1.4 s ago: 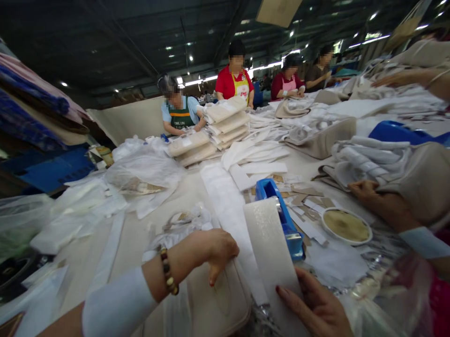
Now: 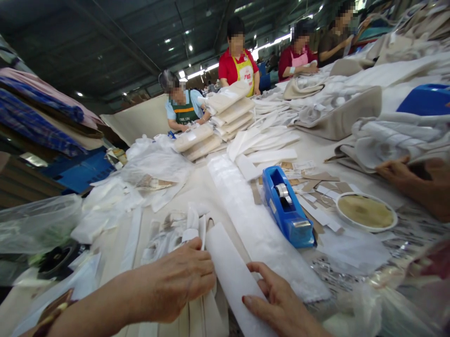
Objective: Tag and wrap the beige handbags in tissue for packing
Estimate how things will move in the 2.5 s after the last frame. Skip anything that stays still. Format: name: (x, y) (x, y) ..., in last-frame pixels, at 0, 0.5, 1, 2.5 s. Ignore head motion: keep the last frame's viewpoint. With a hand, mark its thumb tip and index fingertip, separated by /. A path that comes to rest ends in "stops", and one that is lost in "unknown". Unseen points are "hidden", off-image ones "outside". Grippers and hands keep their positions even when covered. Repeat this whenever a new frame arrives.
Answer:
beige handbag with white band: (179, 286) (184, 287) (185, 289) (176, 316)
white foam wrapping strip: (236, 276) (256, 275) (260, 277) (246, 295)
left hand: (197, 294)/(200, 301) (205, 303)/(217, 297) (190, 304)/(212, 289) (129, 302)/(124, 279)
right hand: (242, 299)/(240, 276) (265, 290)/(260, 273) (269, 291)/(260, 277) (283, 331)/(246, 307)

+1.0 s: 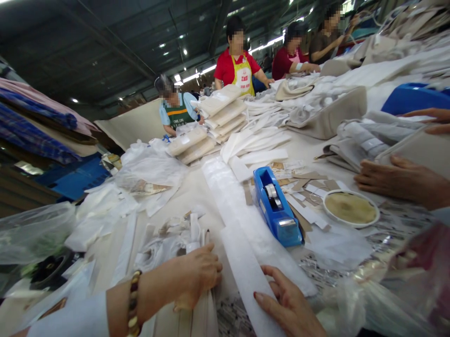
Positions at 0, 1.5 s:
beige handbag with white band: (176, 292) (169, 320)
white foam wrapping strip: (247, 276) (235, 295)
left hand: (181, 307)/(202, 291) (121, 308)/(116, 285)
right hand: (254, 290)/(249, 277) (270, 328)/(234, 306)

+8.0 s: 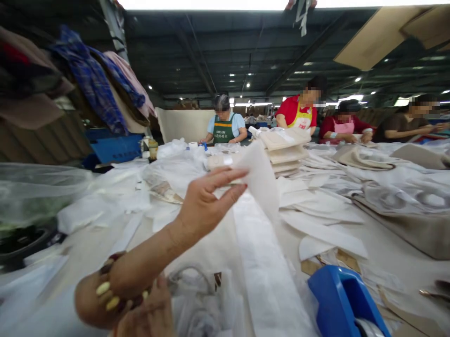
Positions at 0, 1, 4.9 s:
beige handbag with white band: (193, 314) outside outside
white foam wrapping strip: (257, 178) outside outside
left hand: (247, 189)/(250, 175) outside outside
right hand: (106, 325)/(114, 296) outside/(81, 323) outside/(111, 333)

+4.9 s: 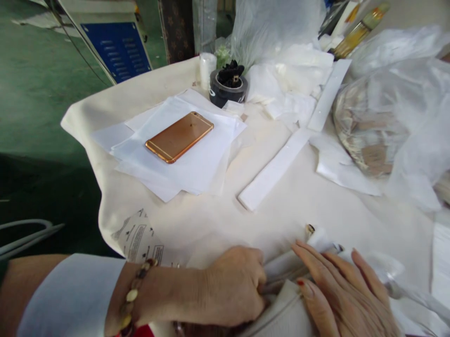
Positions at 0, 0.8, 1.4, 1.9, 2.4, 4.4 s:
beige handbag with white band: (309, 304) outside outside outside outside outside
left hand: (260, 303)/(247, 299) (282, 307)/(248, 280) outside/(270, 279) outside/(285, 322) (294, 321)/(261, 268) outside
right hand: (309, 292)/(294, 251) (329, 314)/(318, 286) unknown

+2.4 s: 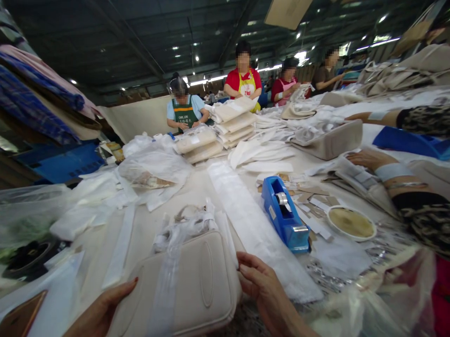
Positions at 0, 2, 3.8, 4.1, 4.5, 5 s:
beige handbag with white band: (179, 281) (197, 143) (187, 120) (187, 120) (187, 120) hidden
beige handbag with wrapped straps: (329, 138) (329, 138) (273, 132) (249, 120) (193, 192) (171, 296)
left hand: (145, 284)/(153, 288) (164, 136)/(167, 138) (262, 136)/(260, 135) (236, 126)/(238, 128) (151, 207)/(162, 207) (135, 279)/(138, 285)
right hand: (239, 265)/(235, 255) (198, 119)/(200, 121) unknown

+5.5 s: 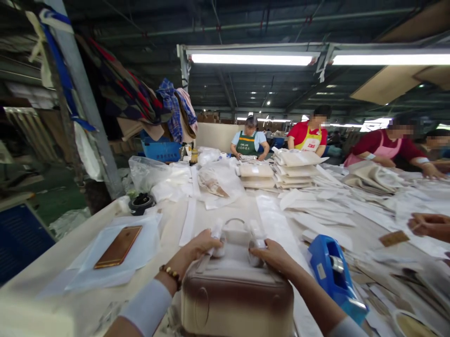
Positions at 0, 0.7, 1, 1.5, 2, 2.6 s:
beige handbag with wrapped straps: (237, 286) (238, 277) (239, 274) (241, 270) (238, 274) (236, 282)
left hand: (227, 244)/(222, 240) (205, 261)/(208, 249) (208, 282)/(206, 259) (208, 278)/(204, 255) (210, 275)/(202, 257) (213, 258)/(206, 256)
right hand: (252, 249)/(260, 250) (279, 260)/(273, 253) (276, 285)/(277, 268) (280, 282)/(279, 270) (273, 289)/(278, 275) (261, 266)/(266, 267)

